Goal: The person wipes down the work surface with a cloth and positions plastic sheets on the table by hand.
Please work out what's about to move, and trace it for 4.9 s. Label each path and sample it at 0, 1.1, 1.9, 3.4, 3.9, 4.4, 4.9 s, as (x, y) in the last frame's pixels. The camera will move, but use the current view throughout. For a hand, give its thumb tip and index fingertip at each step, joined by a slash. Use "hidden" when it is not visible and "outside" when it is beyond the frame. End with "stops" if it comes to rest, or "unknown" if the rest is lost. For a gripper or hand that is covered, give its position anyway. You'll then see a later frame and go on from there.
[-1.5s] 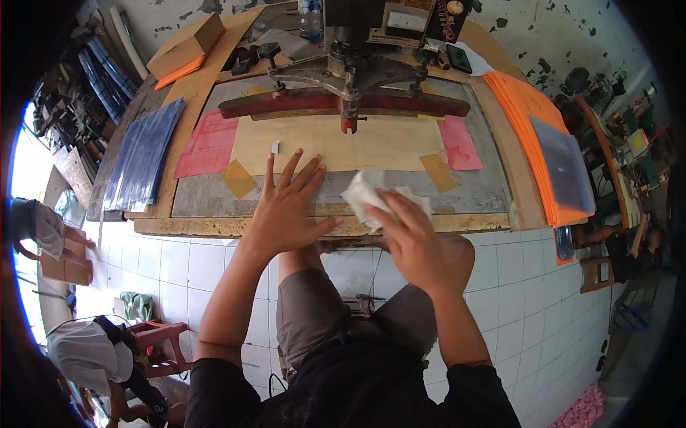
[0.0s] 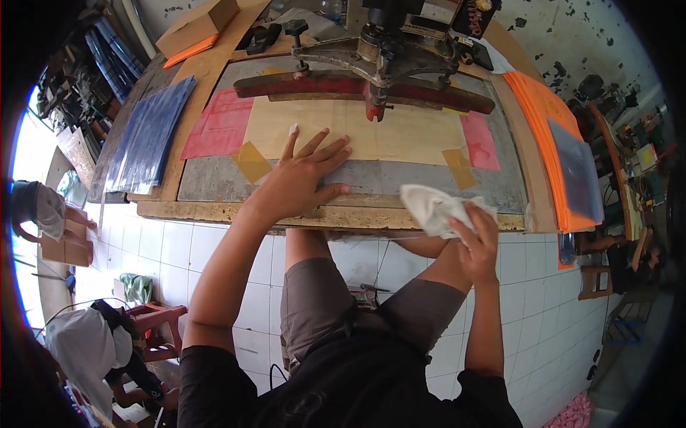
white wiping cloth: (442, 211) (552, 193) (552, 193) (412, 139) (340, 142) (416, 128) (368, 145)
clear plastic sheet: (370, 190) (399, 207) (432, 269) (381, 164) (382, 166) (383, 168) (386, 171)
left hand: (345, 190)/(348, 150) (342, 220)/(341, 180) (381, 315)/(367, 261) (379, 249)/(368, 205) (382, 252)/(367, 207) stops
right hand: (455, 236)/(451, 218) (491, 219)/(511, 191) (551, 220)/(536, 202) (410, 155)/(401, 139) (350, 153)/(333, 144) (417, 141)/(406, 128) (383, 157)/(367, 145)

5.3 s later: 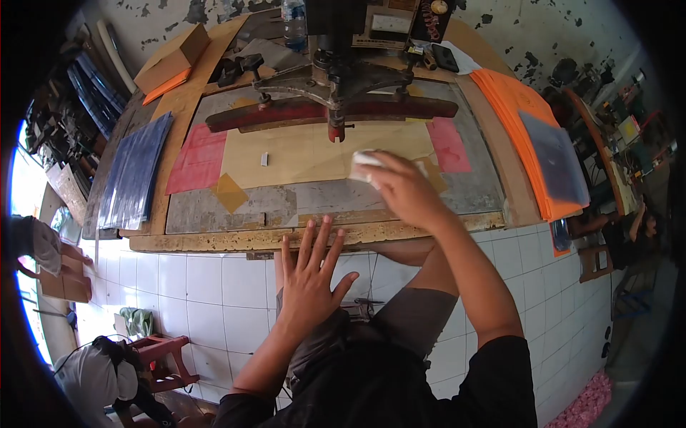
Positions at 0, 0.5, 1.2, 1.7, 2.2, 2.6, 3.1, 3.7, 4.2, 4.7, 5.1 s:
white wiping cloth: (366, 166) (413, 132) (379, 211) (408, 151) (384, 150) (429, 185) (352, 230) (343, 242) (496, 218) (381, 204) (354, 193)
clear plastic sheet: (364, 187) (357, 189) (351, 190) (353, 197) (349, 198) (359, 197) (353, 196) (355, 197) stops
left hand: (355, 275)/(341, 230) (353, 276)/(341, 232) (353, 271)/(339, 232) (325, 209)/(327, 177) (300, 177)/(305, 149) (331, 204)/(326, 178) (331, 195)/(330, 162) (334, 201)/(329, 162) (335, 203)/(330, 163) (333, 216)/(324, 176) (333, 218)/(320, 177)
right hand: (379, 180)/(363, 169) (411, 140)/(402, 131) (395, 225)/(381, 210) (411, 166)/(404, 151) (388, 168)/(377, 151) (435, 203)/(427, 184) (343, 257)/(325, 242) (335, 267)/(322, 262) (489, 232)/(486, 220) (387, 226)/(376, 209) (367, 202)/(353, 191)

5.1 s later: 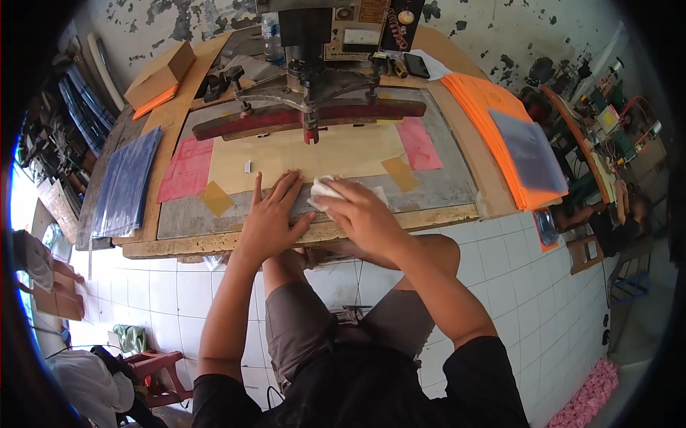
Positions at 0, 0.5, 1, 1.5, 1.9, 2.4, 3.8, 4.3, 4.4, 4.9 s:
white wiping cloth: (330, 193) (331, 163) (342, 152) (484, 170) stops
clear plastic sheet: (334, 198) (334, 197) (332, 198) (354, 244) (341, 309) (326, 192) (308, 180) stops
left hand: (312, 216)/(298, 179) (311, 217)/(297, 179) (310, 225)/(301, 188) (303, 263)/(308, 244) (258, 296)/(267, 314) (287, 227)/(284, 204) (265, 192)/(269, 169) (266, 188)/(267, 168) stops
right hand: (341, 199)/(328, 190) (342, 173)/(327, 164) (346, 167)/(336, 158) (423, 251)/(421, 214) (413, 277)/(409, 261) (397, 210)/(407, 179) (374, 163)/(368, 151) stops

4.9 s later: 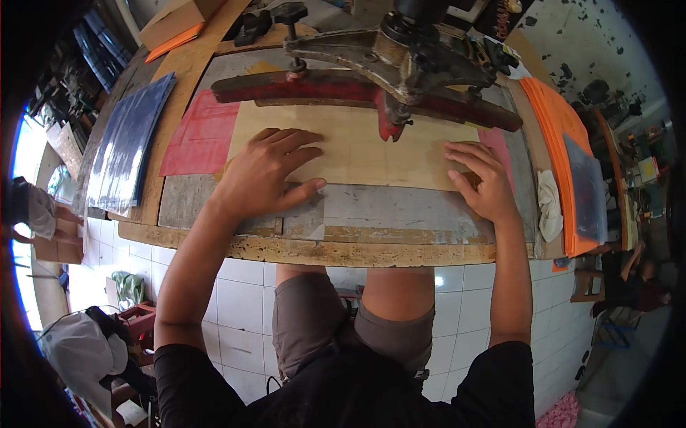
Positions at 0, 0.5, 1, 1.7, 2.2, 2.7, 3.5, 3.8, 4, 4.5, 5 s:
clear plastic sheet: (375, 187) (374, 183) (370, 185) (375, 188) (365, 202) (366, 198) (368, 195) (370, 190) stops
left hand: (314, 183)/(316, 154) (316, 180)/(317, 153) (318, 176)/(315, 154) (315, 177)/(315, 153) (249, 259)/(241, 233) (270, 252)/(237, 240) (267, 248)/(237, 242) (266, 246)/(235, 242) unknown

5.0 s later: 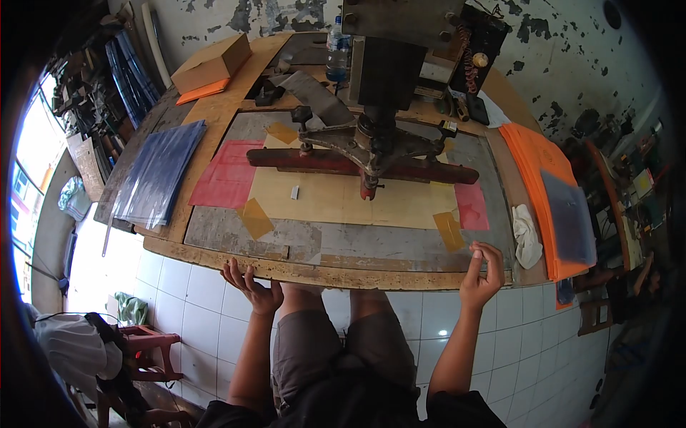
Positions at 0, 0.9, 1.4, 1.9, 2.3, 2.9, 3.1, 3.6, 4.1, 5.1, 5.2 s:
clear plastic sheet: (358, 229) (359, 228) (358, 232) (352, 255) (357, 232) (359, 227) stops
left hand: (274, 273)/(248, 264) (274, 271)/(247, 264) (274, 275)/(248, 263) (259, 284)/(246, 262) (289, 187)/(288, 166) (299, 174)/(305, 157) (297, 173)/(301, 159) (302, 181)/(304, 170) (318, 197)/(324, 179) (346, 218)/(354, 186) (345, 217)/(353, 186)
right hand: (479, 250)/(475, 247) (476, 250)/(475, 247) (475, 248)/(473, 247) (457, 247)/(461, 238) (423, 192)/(433, 171) (430, 183)/(432, 173) (434, 181)/(431, 176) (438, 187)/(430, 183) (419, 199)/(414, 187) (382, 220)/(379, 184) (388, 220)/(387, 185)

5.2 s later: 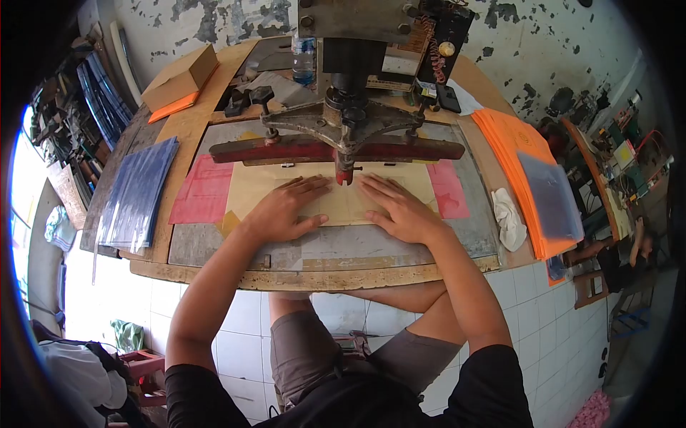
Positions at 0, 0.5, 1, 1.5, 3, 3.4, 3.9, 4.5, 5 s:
left hand: (322, 218)/(327, 187) (294, 211)/(293, 191) (295, 237)/(293, 218) unknown
right hand: (366, 218)/(361, 182) (398, 211)/(397, 181) (398, 224)/(394, 203) (396, 217)/(393, 192) unknown

